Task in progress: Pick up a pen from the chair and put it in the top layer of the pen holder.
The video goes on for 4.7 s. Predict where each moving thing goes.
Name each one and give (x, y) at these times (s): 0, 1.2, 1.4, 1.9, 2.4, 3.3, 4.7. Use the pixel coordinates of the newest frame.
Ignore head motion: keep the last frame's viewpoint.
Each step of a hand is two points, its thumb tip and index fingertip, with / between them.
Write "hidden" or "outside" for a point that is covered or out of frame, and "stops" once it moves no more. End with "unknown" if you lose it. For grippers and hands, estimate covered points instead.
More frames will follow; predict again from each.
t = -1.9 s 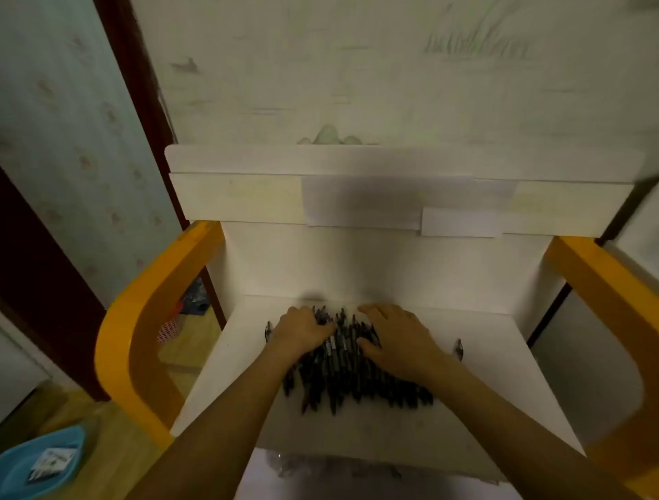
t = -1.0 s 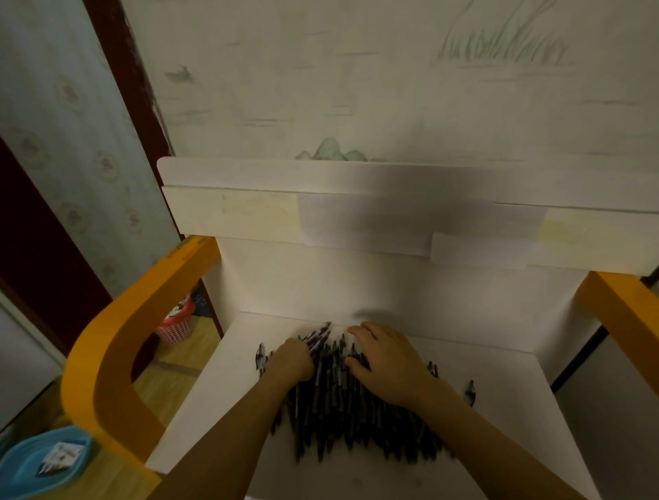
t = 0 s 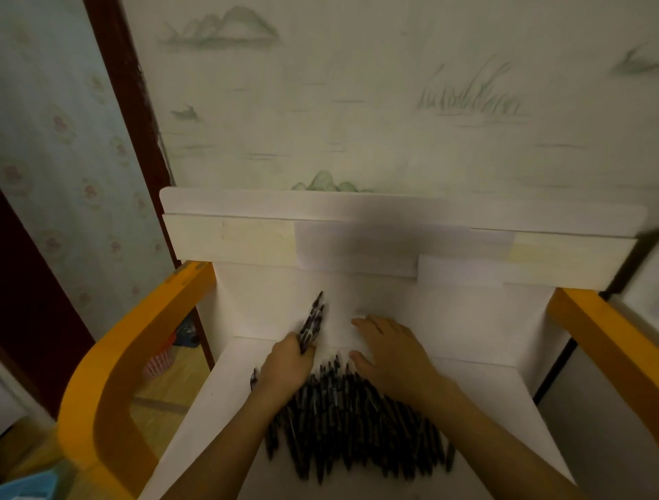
bunch of black pens: (310, 326) outside outside outside outside outside outside
left hand: (315, 339)/(308, 351) outside outside outside outside outside outside
right hand: (352, 347)/(355, 313) outside unknown

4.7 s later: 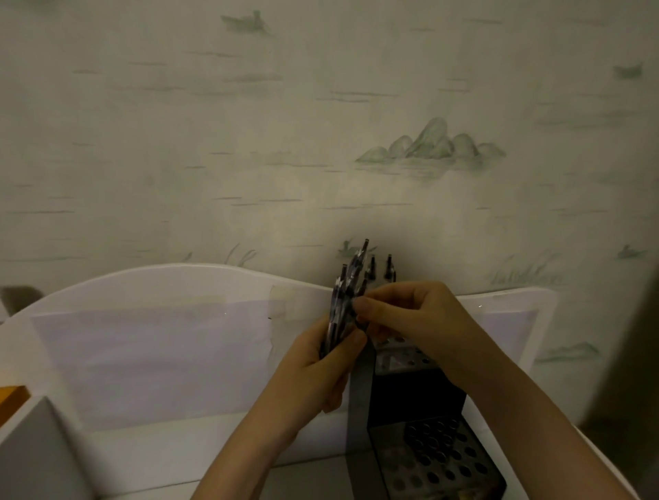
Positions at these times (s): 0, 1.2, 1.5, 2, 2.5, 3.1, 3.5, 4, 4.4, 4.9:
bunch of black pens: (343, 301) (338, 291) (336, 291) (341, 291) (364, 292) (350, 290) (350, 289) (349, 289) (350, 291) (362, 295)
black click pen: hidden (426, 258) (410, 271) (402, 283) stops
black click pen: hidden hidden hidden hidden (377, 301) (440, 248) (433, 261) (429, 264) (416, 283) (422, 282)
left hand: (364, 330)/(365, 349) (349, 315)/(351, 334) (346, 314)/(354, 329) (347, 317)/(351, 335) (374, 323)/(378, 344) (356, 317)/(369, 329) (356, 316)/(368, 328) (356, 315)/(367, 327) (359, 317)/(367, 331) (371, 322)/(378, 338)
right hand: (359, 303)/(353, 300) (437, 229)/(439, 219) (413, 245)/(417, 233) (400, 271)/(406, 257) (383, 294)/(371, 285) (456, 228)/(452, 219) (437, 236)/(432, 229) (431, 239)/(428, 232) (412, 273)/(410, 268) (409, 262)/(406, 247)

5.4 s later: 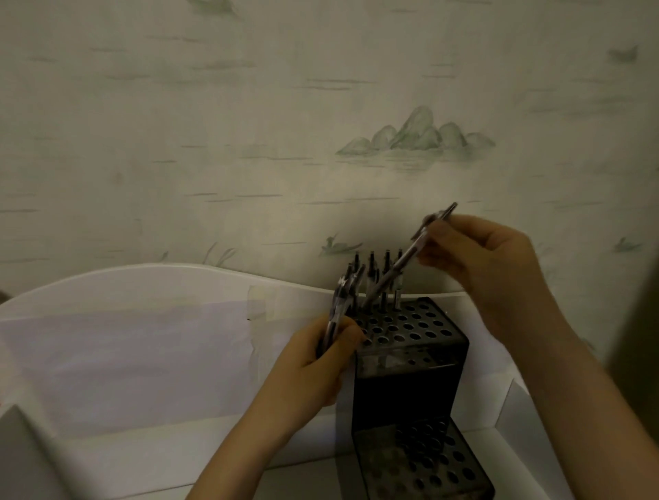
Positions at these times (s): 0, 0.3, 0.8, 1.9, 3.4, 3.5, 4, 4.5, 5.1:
bunch of black pens: (339, 307) (337, 305) (334, 305) (363, 311) hidden hidden hidden hidden hidden
black click pen: (410, 254) (431, 251) (413, 276) stops
black click pen: hidden hidden hidden (376, 298) (427, 280) stops
black click pen: hidden hidden hidden hidden (346, 304) (347, 304) (354, 291) (373, 268) (356, 286)
left hand: (355, 326)/(349, 343) (358, 322)/(348, 336) (353, 320)/(344, 335) (380, 329)/(375, 350) (357, 322)/(347, 344) (359, 321)/(349, 344) (361, 323)/(349, 341) (326, 329)/(322, 313) (326, 336)/(322, 318)
right hand: (432, 228)/(427, 222) (435, 228)/(435, 220) (408, 259)/(410, 252) (393, 293)/(377, 284) (436, 255)/(441, 240) (411, 264)/(412, 253) (375, 265)/(366, 261) (375, 245)/(374, 234) (357, 271)/(356, 264)

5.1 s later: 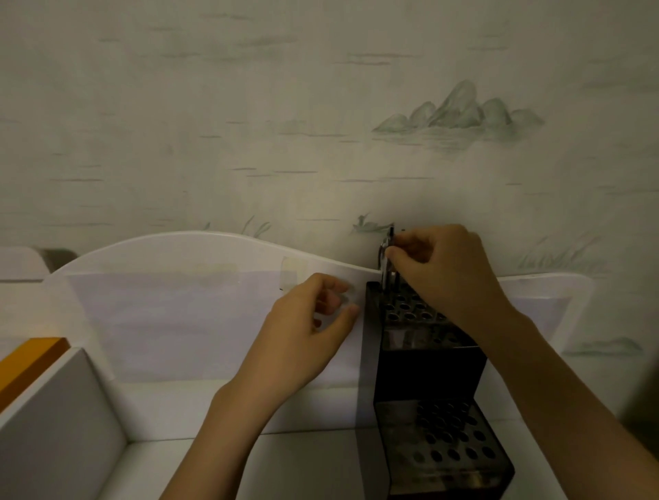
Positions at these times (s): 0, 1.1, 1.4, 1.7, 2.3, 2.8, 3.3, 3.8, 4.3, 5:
left hand: (354, 306)/(351, 289) (289, 379)/(269, 329) (154, 497)/(119, 425) outside unknown
right hand: (387, 248)/(387, 241) (302, 387)/(293, 317) outside/(173, 411) outside unknown

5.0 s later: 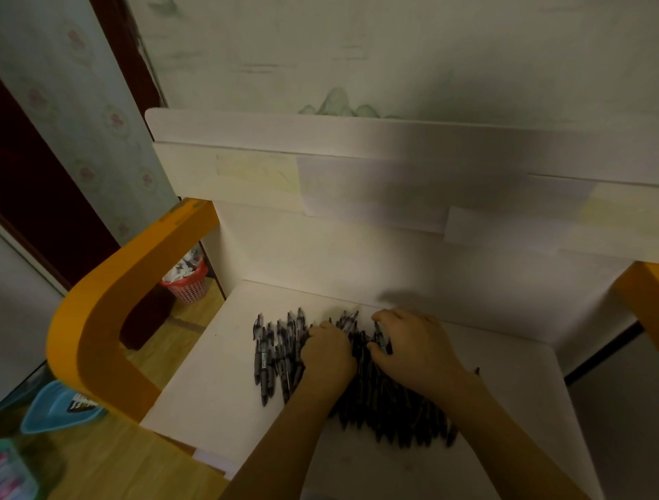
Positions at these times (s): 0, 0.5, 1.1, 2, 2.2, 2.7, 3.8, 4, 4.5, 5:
small bunch of black pens: (347, 324) (354, 320) (339, 304) (585, 231) outside hidden hidden hidden outside outside
left hand: (350, 358)/(323, 330) (351, 354)/(325, 324) (331, 330)/(328, 327) (584, 271)/(579, 276) outside unknown
right hand: (368, 337)/(371, 312) (378, 333)/(381, 312) (385, 325)/(387, 303) outside outside unknown

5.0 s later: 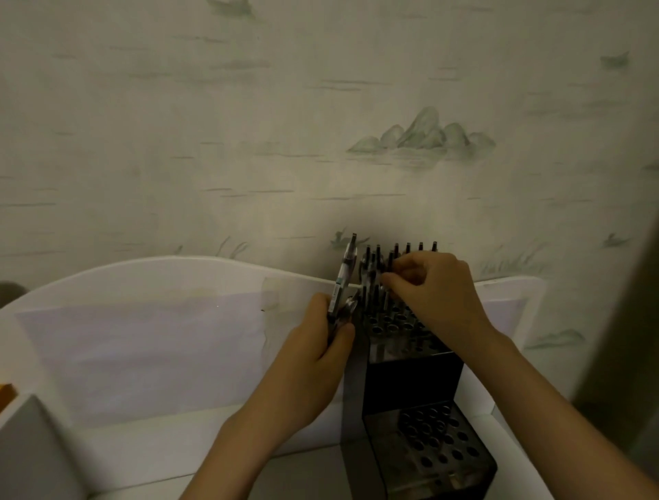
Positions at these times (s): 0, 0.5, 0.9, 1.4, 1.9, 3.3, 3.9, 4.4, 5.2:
small bunch of black pens: (343, 291) (369, 305) hidden hidden hidden hidden hidden hidden hidden
black click pen: (343, 276) (373, 287) (428, 246) (411, 263) (407, 277) (407, 277) (407, 277) (407, 277) hidden
black click pen: hidden hidden (359, 315) (353, 304) (368, 304) (433, 256) (420, 280) (442, 278) hidden
left hand: (350, 321)/(348, 330) (374, 332)/(375, 339) (361, 322)/(369, 327) (348, 314)/(364, 313) (356, 323)/(378, 314) (378, 326)/(378, 291) (385, 327)/(383, 293) (319, 370)/(306, 326) unknown
right hand: (379, 272)/(388, 263) (382, 266)/(372, 264) (447, 217)/(444, 213) (409, 244)/(412, 234) (400, 278)/(415, 270) (442, 233)/(440, 230) (420, 270)/(421, 262) (347, 354)/(338, 313) outside

